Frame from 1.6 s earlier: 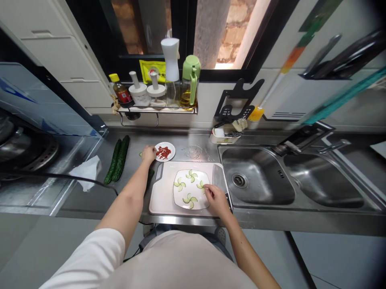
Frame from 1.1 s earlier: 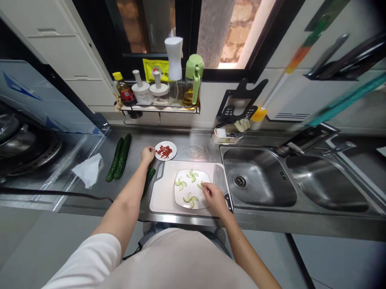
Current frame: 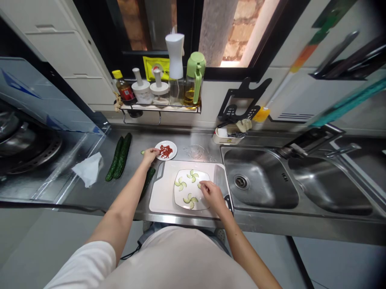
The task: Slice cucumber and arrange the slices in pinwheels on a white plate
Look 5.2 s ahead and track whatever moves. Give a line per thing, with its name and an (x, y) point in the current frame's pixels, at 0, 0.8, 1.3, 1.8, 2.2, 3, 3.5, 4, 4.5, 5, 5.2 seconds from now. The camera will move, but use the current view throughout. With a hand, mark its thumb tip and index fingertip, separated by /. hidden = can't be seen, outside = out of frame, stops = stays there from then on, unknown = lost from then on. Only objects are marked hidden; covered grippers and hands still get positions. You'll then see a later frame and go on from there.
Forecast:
small red chili piece: (159, 151) (190, 162) (191, 167) (189, 170) (191, 173) (192, 175) stops
left hand: (161, 151)/(160, 151) (189, 163)/(188, 161) (191, 168)/(190, 167) (187, 171)/(187, 169) (189, 173)/(189, 172) (190, 174)/(190, 173) (189, 173)/(190, 173) (190, 174)/(190, 173) (189, 173)/(190, 173) (183, 171)/(183, 171) (180, 168)/(180, 168)
right hand: (203, 185)/(198, 184) (195, 164)/(192, 164) (194, 168)/(192, 168) (196, 174)/(194, 176) (195, 174)/(194, 176) (195, 175)/(194, 175) (195, 174)/(195, 175) (195, 174)/(194, 175) (196, 173)/(195, 174) (202, 181)/(201, 182) (201, 184)/(200, 186)

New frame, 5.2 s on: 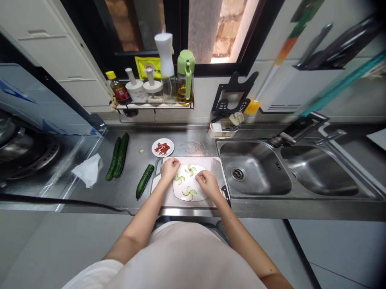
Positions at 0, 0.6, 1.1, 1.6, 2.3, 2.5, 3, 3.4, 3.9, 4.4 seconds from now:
small red chili piece: hidden hidden hidden hidden (170, 151) (184, 157) (193, 163) (195, 168) (195, 171) (200, 177)
left hand: (178, 163)/(178, 163) (154, 147)/(155, 145) (154, 148)/(155, 149) (154, 150)/(156, 149) (172, 149)/(171, 149) (184, 157)/(183, 157) (195, 164)/(191, 160) (197, 168)/(195, 163) (196, 172)/(195, 169) (198, 178)/(199, 176)
right hand: (198, 176)/(197, 178) (202, 182)/(201, 185) (203, 182)/(203, 185) (202, 181)/(201, 184) (202, 179)/(201, 182) (200, 170)/(199, 171) (199, 163)/(198, 164) (199, 168)/(199, 170) (204, 173)/(203, 176) (203, 178)/(203, 180)

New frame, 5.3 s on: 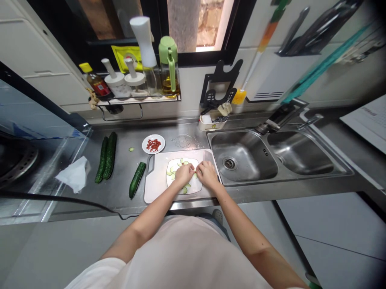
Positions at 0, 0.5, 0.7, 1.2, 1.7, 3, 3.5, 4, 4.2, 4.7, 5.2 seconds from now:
left hand: (194, 171)/(194, 170) (194, 171)/(193, 169) (193, 171)/(194, 169) (189, 162)/(189, 162) (174, 156)/(174, 156) (150, 149)/(149, 150) (152, 150)/(152, 151) (163, 152)/(162, 153) (170, 158)/(168, 157) (164, 158)/(163, 156) (157, 156)/(159, 154)
right hand: (197, 170)/(197, 170) (197, 170)/(197, 170) (197, 169)/(197, 170) (196, 167)/(195, 168) (193, 173)/(191, 175) (198, 172)/(196, 174) (195, 172)/(194, 174) (196, 172)/(194, 175) (191, 169)/(190, 172) (184, 165)/(182, 168) (187, 168)/(185, 170)

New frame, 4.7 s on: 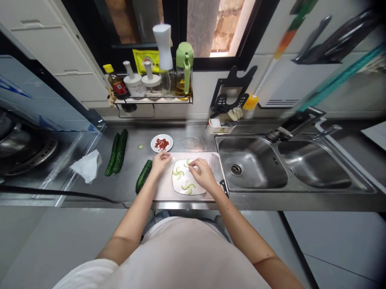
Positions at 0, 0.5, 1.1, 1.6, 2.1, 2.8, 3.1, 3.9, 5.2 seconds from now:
left hand: (172, 157)/(171, 155) (164, 155)/(166, 153) (157, 147)/(158, 147) (153, 145)/(155, 143) (163, 145)/(165, 145) (154, 144)/(155, 142) (159, 147)/(161, 145) stops
right hand: (191, 166)/(189, 168) (194, 169)/(192, 171) (195, 170)/(194, 172) (197, 170)/(195, 172) (194, 174)/(193, 176) (195, 174)/(194, 176) (196, 175)/(195, 177) (197, 176)/(196, 178) (184, 185)/(183, 186)

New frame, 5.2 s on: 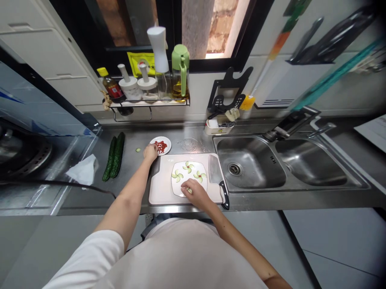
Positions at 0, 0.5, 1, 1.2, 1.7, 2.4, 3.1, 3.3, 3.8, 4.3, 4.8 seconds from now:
small red chili piece: hidden (174, 154) (180, 160) (183, 162) (185, 169) (181, 177) (186, 187) stops
left hand: (157, 147)/(157, 148) (174, 152)/(172, 152) (181, 160)/(180, 159) (183, 164)/(182, 161) (186, 171)/(186, 164) (180, 178)/(179, 175) (184, 187)/(184, 184) stops
right hand: (183, 188)/(182, 189) (190, 176)/(188, 177) (190, 165)/(188, 166) (188, 165)/(185, 166) (188, 171)/(186, 171) (191, 182)/(190, 183) (189, 189)/(189, 189) stops

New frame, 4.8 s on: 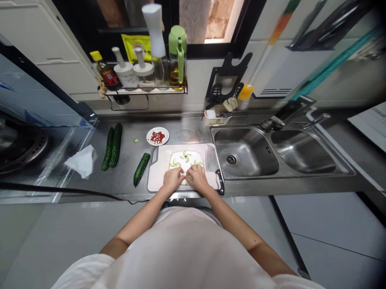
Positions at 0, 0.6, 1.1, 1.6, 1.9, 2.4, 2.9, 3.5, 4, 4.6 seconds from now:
small red chili piece: hidden hidden hidden hidden hidden hidden hidden (164, 144) (176, 158) (178, 162)
left hand: (184, 175)/(184, 173) (184, 175)/(183, 173) (183, 173)/(183, 172) (173, 157)/(172, 157) (154, 144)/(154, 143) (154, 142)/(154, 142) (155, 141)/(153, 141) (165, 145)/(165, 146) (175, 157)/(175, 159) (177, 161)/(178, 163)
right hand: (186, 175)/(187, 176) (187, 174)/(187, 175) (188, 173)/(188, 174) (194, 168)/(193, 169) (197, 167)/(195, 169) (197, 168)/(195, 170) (199, 170)/(197, 172) (196, 167)/(194, 169) (184, 160)/(182, 160) (180, 161)/(180, 163)

